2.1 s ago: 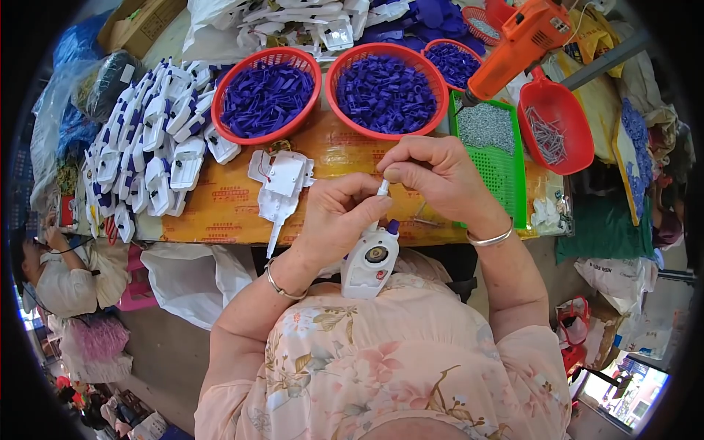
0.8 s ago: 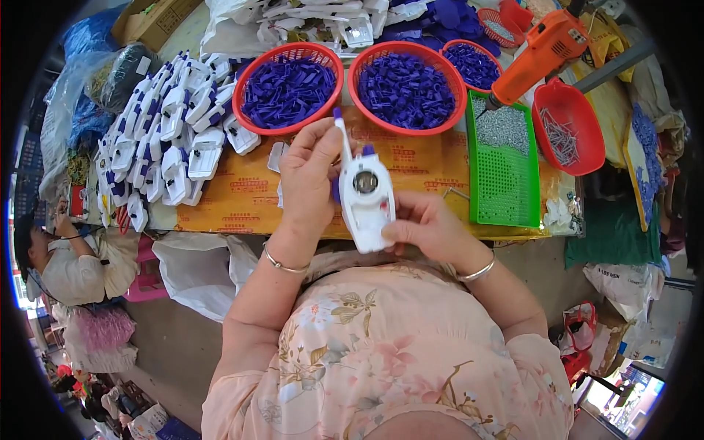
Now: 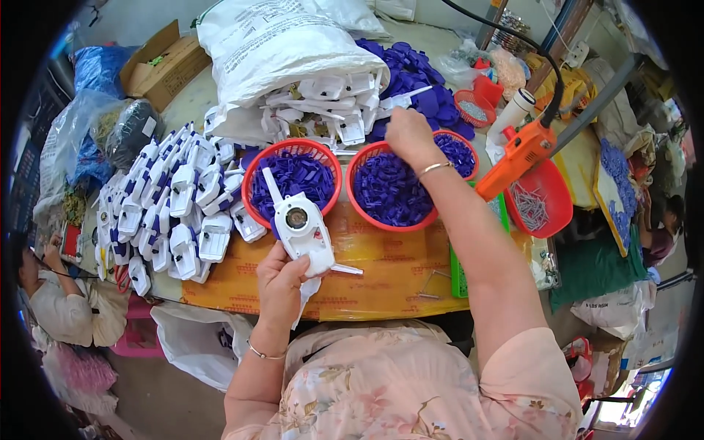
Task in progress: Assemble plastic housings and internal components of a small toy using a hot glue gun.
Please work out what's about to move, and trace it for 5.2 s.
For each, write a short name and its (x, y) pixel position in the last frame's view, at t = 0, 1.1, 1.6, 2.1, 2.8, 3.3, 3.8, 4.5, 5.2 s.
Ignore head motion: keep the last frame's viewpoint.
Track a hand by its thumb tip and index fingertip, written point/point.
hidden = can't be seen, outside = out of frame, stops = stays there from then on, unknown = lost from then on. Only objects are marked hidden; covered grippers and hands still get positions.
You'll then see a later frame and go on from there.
white toy walkie-talkie with purple trim: (301, 231) (344, 236) (354, 243) (346, 245) (362, 267) (337, 250) (347, 260) (386, 266) (244, 201)
purple faceplate cover: hidden (374, 252) (372, 247) (350, 247) (361, 278) (335, 251) (346, 268) (389, 273) (251, 203)
left hand: (305, 259)/(308, 232) (362, 270)/(359, 250) (376, 284)/(372, 267) (368, 277)/(356, 247) (361, 293)/(355, 244) (315, 245)/(323, 225) (332, 273)/(330, 240) (372, 294)/(367, 268) (241, 235)/(228, 213)
right hand: (394, 124)/(395, 124) (361, 276)/(374, 234) (356, 263)/(377, 222) (354, 263)/(368, 231) (372, 287)/(381, 255) (386, 263)/(383, 230) (362, 290)/(374, 271) (405, 272)/(395, 243) (401, 271)/(398, 249)

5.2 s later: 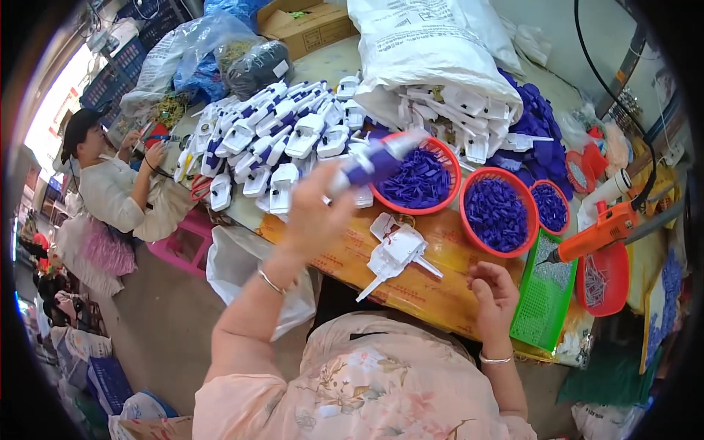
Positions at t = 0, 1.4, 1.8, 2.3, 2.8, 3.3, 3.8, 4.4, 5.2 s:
white back housing with battery compartment: (396, 252) (388, 278) (402, 273) (406, 253) (411, 279) (416, 273) (414, 270) (411, 272) (422, 292)
white front housing with speaker: (384, 229) (423, 262) (442, 283) (443, 291) (443, 291) (440, 303) (441, 290) (436, 298) (446, 293)
small yellow-green circuit board: hidden (423, 244) (423, 244) (440, 262) (445, 285) (441, 288) (441, 283) (439, 287) (437, 305)
left hand: (354, 193)/(349, 169) (361, 289)/(383, 271) (385, 259)/(403, 251) (386, 253)/(374, 232) (398, 275)/(402, 247) (425, 281)/(431, 254) (421, 280)/(430, 250) (420, 276)/(427, 257) (420, 313)/(434, 298)
right hand: (474, 284)/(479, 265) (444, 299)/(450, 296) (463, 317)/(467, 312) (454, 264)/(453, 253) (453, 286)/(447, 273) (447, 292)/(442, 276) (451, 280)/(453, 259) (451, 288)/(454, 279) (446, 301)/(448, 292)

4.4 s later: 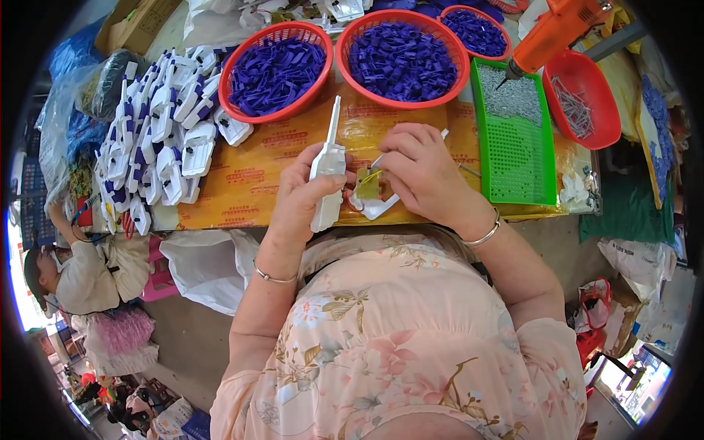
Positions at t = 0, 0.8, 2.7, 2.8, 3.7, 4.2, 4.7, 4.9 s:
white back housing with battery compartment: (327, 181) (342, 203) (352, 218) (350, 219) (362, 229) (355, 230) (365, 233) (379, 234)
white front housing with speaker: (382, 194) (388, 185) (401, 188) (403, 188) (402, 197) (396, 199) (399, 202) hidden
small yellow-green circuit board: (368, 184) (373, 209) (392, 151) (393, 151) (383, 194) (379, 196) (380, 196) (388, 194)
left hand: (341, 181)/(344, 154) (357, 227)/(368, 201) (366, 236)/(381, 193) (358, 227)/(371, 184) (370, 191)/(387, 182) (364, 200)/(375, 185) (368, 199)/(379, 182) (376, 236)/(387, 184)
right hand: (392, 175)/(388, 164) (390, 196)/(383, 185) (401, 165)/(400, 162) (403, 163)/(402, 160) (400, 188)/(395, 183) (405, 201)/(396, 179) (395, 203)/(393, 185) (400, 197)/(401, 184)

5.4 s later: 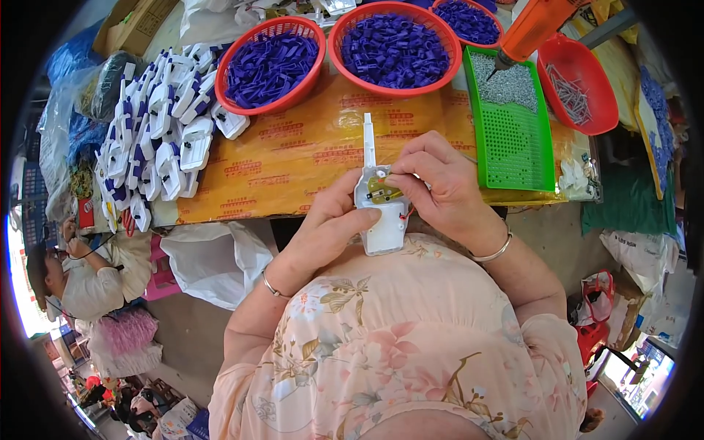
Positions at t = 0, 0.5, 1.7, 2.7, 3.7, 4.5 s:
white back housing with battery compartment: (382, 210) (386, 207) (380, 213) (375, 221) (371, 212) (374, 184)
small yellow-green circuit board: (383, 189) (382, 185) (378, 193) (377, 197) (374, 190) (375, 161)
left hand: (377, 215)/(390, 174) (377, 205)/(392, 168) (362, 206)/(389, 178) (362, 206)/(389, 186) (360, 201)/(381, 179) (373, 163)/(387, 155)
right hand: (393, 183)/(400, 174) (393, 181)/(404, 174) (393, 194)/(409, 186) (398, 198)/(411, 195) (390, 189)/(387, 178) (529, 20)/outside

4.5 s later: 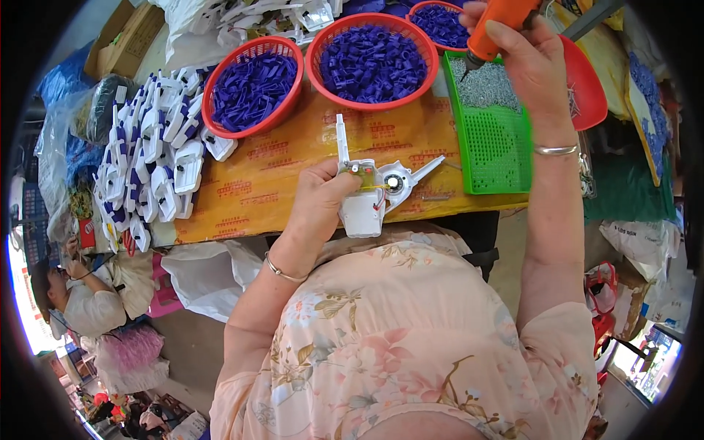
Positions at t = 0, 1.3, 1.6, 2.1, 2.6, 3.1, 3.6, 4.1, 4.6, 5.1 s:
white back housing with battery compartment: (361, 198) (362, 194) (363, 196) (363, 194) (375, 191) (379, 194) stops
small yellow-green circuit board: (360, 175) (357, 171) (358, 173) (358, 171) (371, 168) (376, 170) (377, 169) (378, 168) (373, 170) (381, 177)
orange electric screwdriver: (500, 22) (573, 96) (568, 95) (566, 93) (587, 119) (513, 136) (487, 126) (487, 122) (472, 137) (544, 44)
left hand: (359, 177)/(371, 168) (354, 172)/(366, 160) (354, 171)/(365, 160) (353, 172)/(364, 162) (369, 170)/(380, 160) (375, 170)/(386, 162) (376, 168)/(388, 162) (376, 167)/(388, 159) (375, 167)/(383, 164) (375, 169)/(389, 161)
right hand: (502, 20)/outside (544, 83)/(546, 87) (539, 84)/(542, 86) (535, 84)/(539, 85) (544, 108)/(544, 106) (413, 223)/(429, 132) (388, 182)/(415, 126) (379, 178)/(415, 120) (377, 178)/(404, 134) (527, 143)/(564, 86)

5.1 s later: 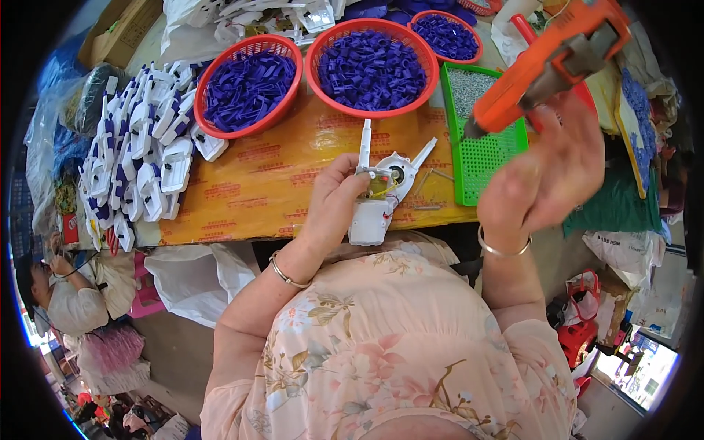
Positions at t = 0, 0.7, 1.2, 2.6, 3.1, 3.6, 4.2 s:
white back housing with battery compartment: (371, 207) (372, 227) (372, 229) (372, 238) (312, 228) (346, 229) (356, 236)
small yellow-green circuit board: (372, 185) (376, 206) (376, 210) (376, 217) (310, 206) (347, 209) (357, 214)
thin metal antenna spring: hidden hidden hidden hidden (424, 181) (418, 195) (352, 180)
left hand: (366, 176)/(380, 169) (363, 191)/(373, 186) (366, 196)/(379, 189) (362, 204)/(370, 199) (295, 186)/(302, 186) (333, 193)/(341, 188) (344, 182)/(362, 178)
right hand: (524, 160)/(562, 107) (385, 185)/(377, 177) (385, 191)/(380, 186) (383, 202)/(379, 193) (440, 206)/(440, 203) (431, 196)/(428, 194) (363, 180)/(361, 176)

